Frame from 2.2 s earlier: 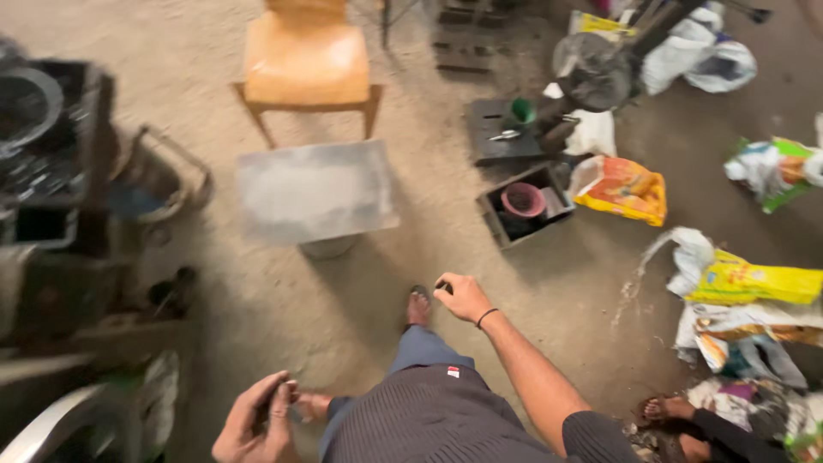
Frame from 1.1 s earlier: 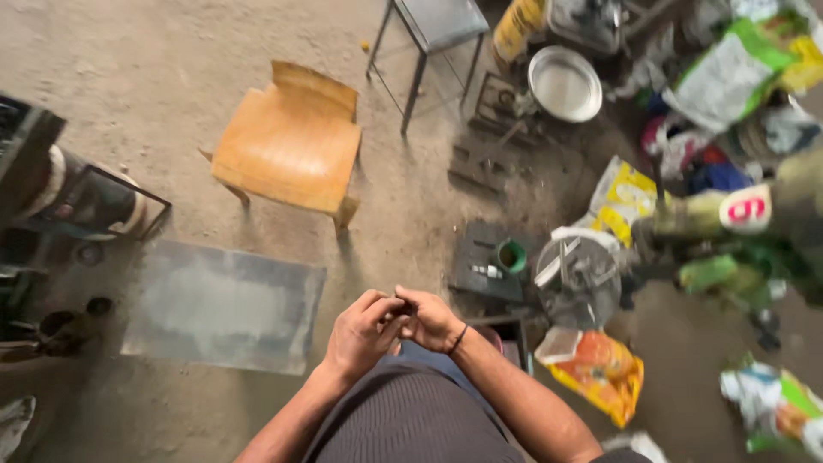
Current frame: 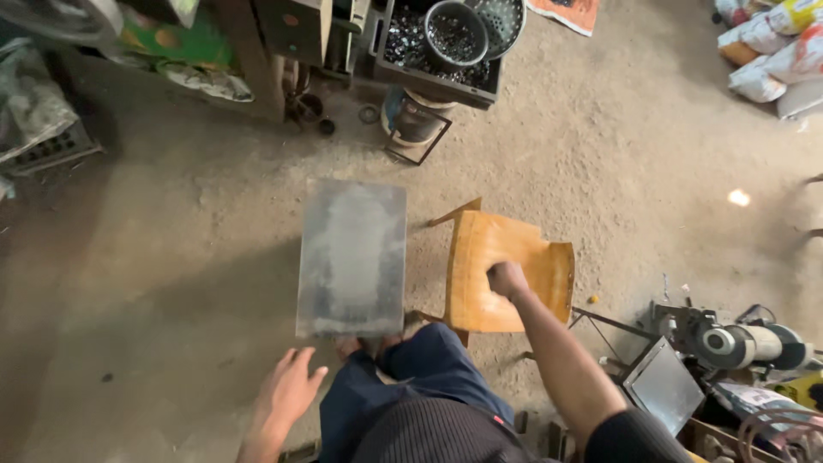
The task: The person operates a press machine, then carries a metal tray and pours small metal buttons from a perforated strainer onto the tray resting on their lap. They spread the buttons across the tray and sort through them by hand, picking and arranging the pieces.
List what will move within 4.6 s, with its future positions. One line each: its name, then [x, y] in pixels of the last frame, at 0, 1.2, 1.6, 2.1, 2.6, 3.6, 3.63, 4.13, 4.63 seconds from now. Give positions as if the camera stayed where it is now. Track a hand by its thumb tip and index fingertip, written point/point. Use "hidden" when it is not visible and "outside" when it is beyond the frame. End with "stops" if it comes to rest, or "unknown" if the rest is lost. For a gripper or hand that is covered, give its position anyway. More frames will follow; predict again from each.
flat grey metal tray: [352, 258] [336, 262] [341, 260] [328, 244] [331, 249] [331, 253] stops
left hand: [322, 367]/[309, 348] [314, 340]/[311, 343] [378, 307]/[371, 308] [364, 225]/[340, 221] [349, 200]/[314, 196] [342, 199]/[327, 198] [340, 198]/[325, 198] [355, 204]/[307, 197] [368, 230]/[345, 234]
right hand: [481, 267]/[481, 266] [426, 127]/[431, 103] [387, 146]/[383, 134] [311, 184]/[277, 161] [310, 190]/[274, 175] [307, 183]/[274, 164] [308, 184]/[274, 166] [294, 172]/[269, 150] [431, 130]/[433, 99]

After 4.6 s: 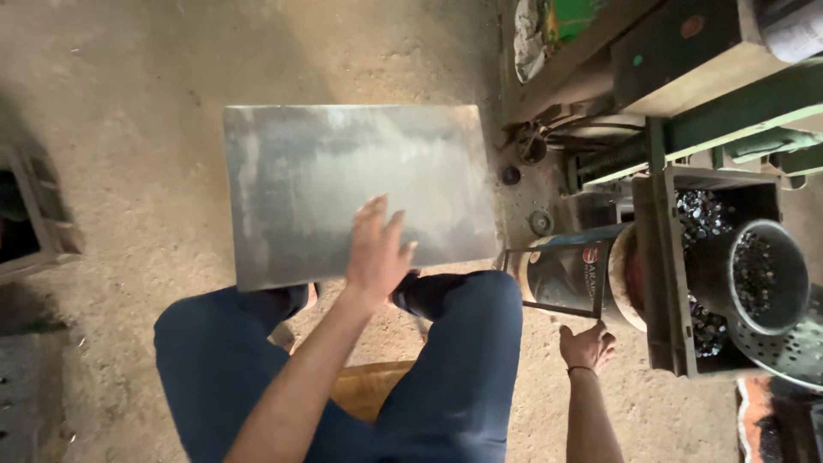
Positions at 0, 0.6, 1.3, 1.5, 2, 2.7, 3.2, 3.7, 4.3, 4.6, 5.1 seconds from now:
flat grey metal tray: [363, 193] [361, 185] [359, 185] [361, 182] [368, 176] [364, 183] [341, 199] stops
rectangular metal frame: [556, 280] [567, 271] [632, 88] [483, 104] [369, 181] [364, 192] [347, 201] stops
perforated steel strainer bowl: [784, 345] [784, 345] [784, 345] [784, 345] [784, 345] [784, 345] outside outside [653, 296] [633, 286] [584, 278]
left hand: [411, 243]/[398, 209] [273, 236]/[259, 225] [291, 220]/[277, 212] [262, 202]/[265, 188] [257, 220]/[264, 239] [329, 248]/[276, 215] [314, 255]/[269, 236] [304, 257]/[267, 236] [565, 309]/[556, 282] [580, 302]/[578, 294] [556, 296]/[551, 279]
right hand: [559, 322]/[602, 314] [566, 282]/[585, 284] [734, 217]/[712, 231] [604, 197]/[596, 207] [475, 203]/[474, 199] [648, 278]/[654, 273] [791, 352]/outside [818, 377]/outside [667, 353]/[658, 333] [759, 333]/[738, 325] [738, 311]/[728, 302]

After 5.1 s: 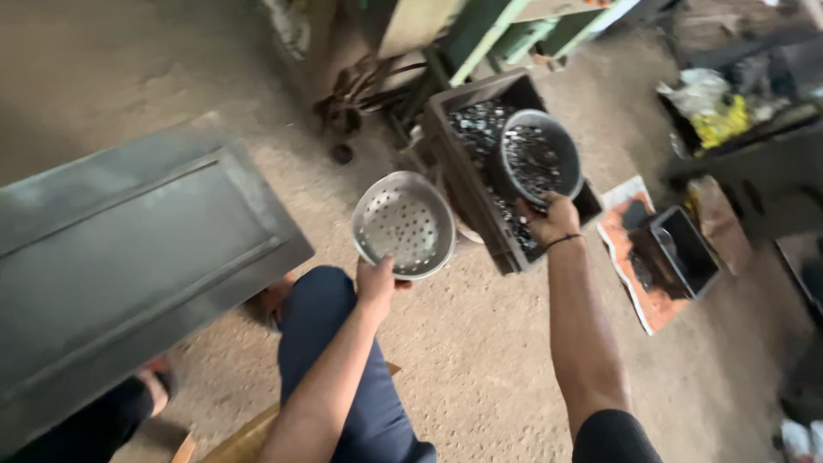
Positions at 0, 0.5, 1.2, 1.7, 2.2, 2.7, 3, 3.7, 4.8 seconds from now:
perforated steel strainer bowl: [403, 225] [405, 229] [405, 250] [405, 251] [415, 255] [406, 239] [406, 239] [504, 186] [577, 156]
dark grey round pot: [539, 158] [509, 171] [417, 230] [426, 213] [451, 200] [518, 191] [548, 178] [559, 190] [559, 190]
pile of small metal buttons: [531, 159] [502, 175] [411, 241] [413, 233] [414, 242] [401, 249] [400, 249] [486, 204] [563, 161]
left hand: [393, 252]/[385, 239] [393, 255]/[376, 238] [391, 270]/[369, 240] [389, 269]/[368, 237] [396, 274]/[379, 237] [391, 269]/[371, 236] [392, 271]/[373, 237] [461, 227]/[456, 196] [536, 168]/[529, 168]
right hand: [539, 188]/[531, 184] [527, 220]/[549, 183] [472, 227]/[459, 194] [485, 200]/[469, 173] [510, 196]/[500, 165] [553, 216]/[557, 191] [558, 212]/[557, 205] [544, 227]/[534, 208] [584, 201]/[592, 175]

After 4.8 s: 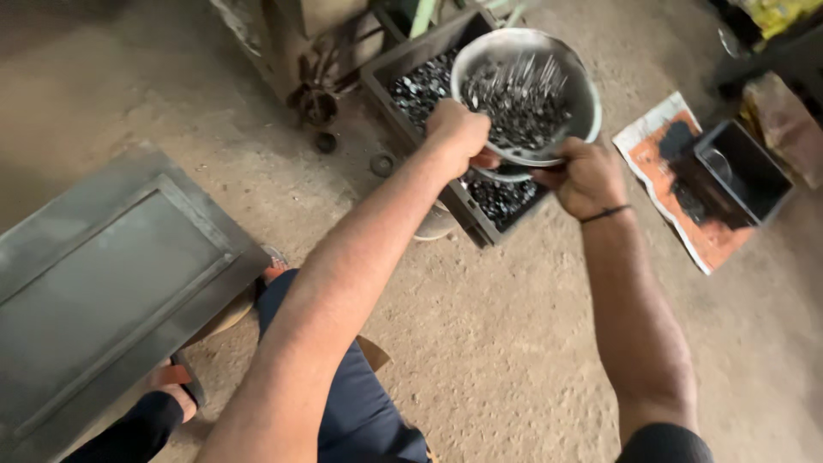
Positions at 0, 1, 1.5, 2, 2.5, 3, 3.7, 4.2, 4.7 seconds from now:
perforated steel strainer bowl: [525, 98] [503, 118] [309, 146] [113, 235] [106, 255] [62, 273] [51, 280] [63, 267] [139, 205]
pile of small metal buttons: [517, 105] [489, 122] [287, 158] [89, 249] [82, 265] [31, 300] [23, 307] [31, 306] [90, 282]
left hand: [484, 121]/[481, 122] [461, 141]/[455, 163] unknown
right hand: [555, 146]/[564, 113] [532, 166]/[524, 157] [352, 194]/[344, 164] [176, 260]/[156, 217] [163, 273]/[141, 218] [127, 280]/[97, 212] [126, 269]/[79, 220] [144, 253]/[88, 208] [210, 207]/[165, 157]

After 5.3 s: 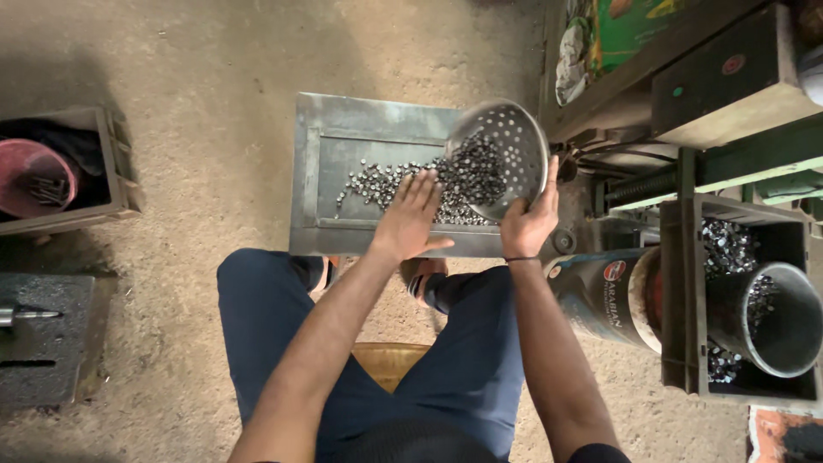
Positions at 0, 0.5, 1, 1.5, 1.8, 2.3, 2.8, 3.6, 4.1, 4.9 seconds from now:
perforated steel strainer bowl: [496, 161] [530, 168] [544, 174] [669, 232] outside [814, 342] hidden hidden hidden hidden
pile of small metal buttons: [431, 184] [435, 191] [419, 189] stops
left hand: [452, 243]/[434, 181] [425, 231]/[408, 170] [453, 233]/[440, 175] [477, 254]/[474, 194] [473, 234]/[461, 178] [460, 232]/[439, 175] [454, 238]/[433, 180] [454, 249]/[437, 187] [455, 249]/[438, 186] [459, 244]/[437, 185]
right hand: [530, 201]/[560, 157] [555, 210]/[589, 168] [563, 222]/[605, 187] [661, 292]/[681, 270] [799, 387]/[811, 375] outside [497, 252]/[501, 243] [465, 240]/[472, 223] [469, 245]/[474, 230] [488, 281]/[512, 265]

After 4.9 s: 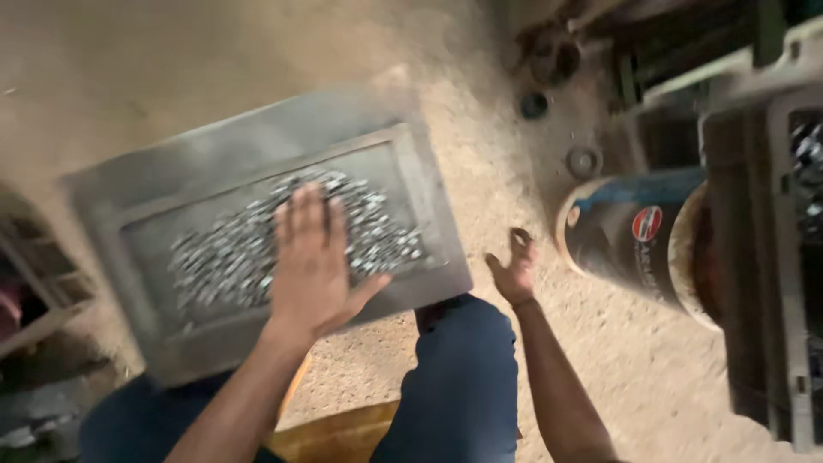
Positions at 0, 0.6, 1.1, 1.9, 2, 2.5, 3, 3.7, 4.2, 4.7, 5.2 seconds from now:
flat grey metal tray: [270, 231] [270, 231] [270, 231] [262, 235] [254, 240] [254, 234] [294, 220] [232, 234] [233, 226] stops
rectangular metal frame: [273, 238] [273, 238] [273, 238] [269, 245] [261, 247] [264, 240] [300, 227] [244, 242] [250, 233] stops
pile of small metal buttons: [289, 242] [289, 242] [289, 242] [288, 241] [286, 241] [294, 235] [314, 227] [270, 240] [246, 244] stops
left hand: [387, 274]/[329, 198] [238, 246]/[173, 211] [99, 213]/[90, 206] [104, 229]/[105, 220] [101, 235]/[100, 224] [101, 235]/[124, 231] [151, 235]/[164, 241] [160, 224]/[142, 218] [195, 235]/[178, 233] [201, 251]/[184, 239] [202, 254]/[188, 246]
right hand: [484, 251]/[511, 222] [399, 286]/[400, 236] [425, 160]/[438, 151] [414, 172]/[414, 159] [454, 149]/[461, 134] [470, 146]/[487, 126] [472, 131]/[480, 112] [285, 207]/[275, 196] [221, 225]/[211, 218] [213, 294]/[195, 282] [215, 296]/[193, 289]

